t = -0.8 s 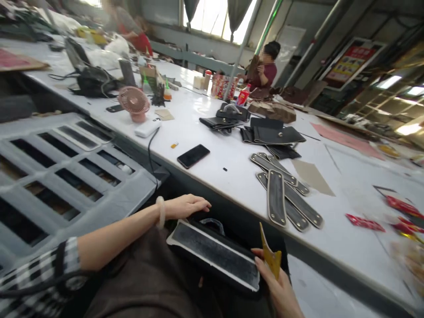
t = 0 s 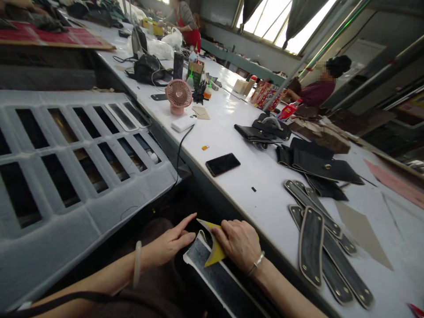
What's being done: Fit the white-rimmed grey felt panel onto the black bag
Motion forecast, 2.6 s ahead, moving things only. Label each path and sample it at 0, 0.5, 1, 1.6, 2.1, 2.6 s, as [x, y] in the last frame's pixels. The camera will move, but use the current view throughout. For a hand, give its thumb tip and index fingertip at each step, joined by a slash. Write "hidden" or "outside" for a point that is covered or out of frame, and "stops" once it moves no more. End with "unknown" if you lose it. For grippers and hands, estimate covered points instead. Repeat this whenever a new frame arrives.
yellow plastic scraper: [215, 246] [206, 235] [209, 241] [211, 253] [218, 239] [225, 224]
white-rimmed grey felt panel: [219, 281] [215, 272] [212, 272] [207, 271] [202, 264] [197, 258]
black bag: [215, 290] [214, 279] [213, 279] [206, 279] [197, 267] [189, 256]
left hand: [195, 233]/[196, 216] [193, 233]/[186, 203] [194, 236]/[198, 222] [198, 240]/[206, 234] [194, 233]/[201, 231] [193, 244]/[203, 235]
right hand: [214, 227]/[224, 237] [198, 218]/[210, 220] [197, 224]/[209, 222] [205, 230]/[212, 236] unknown

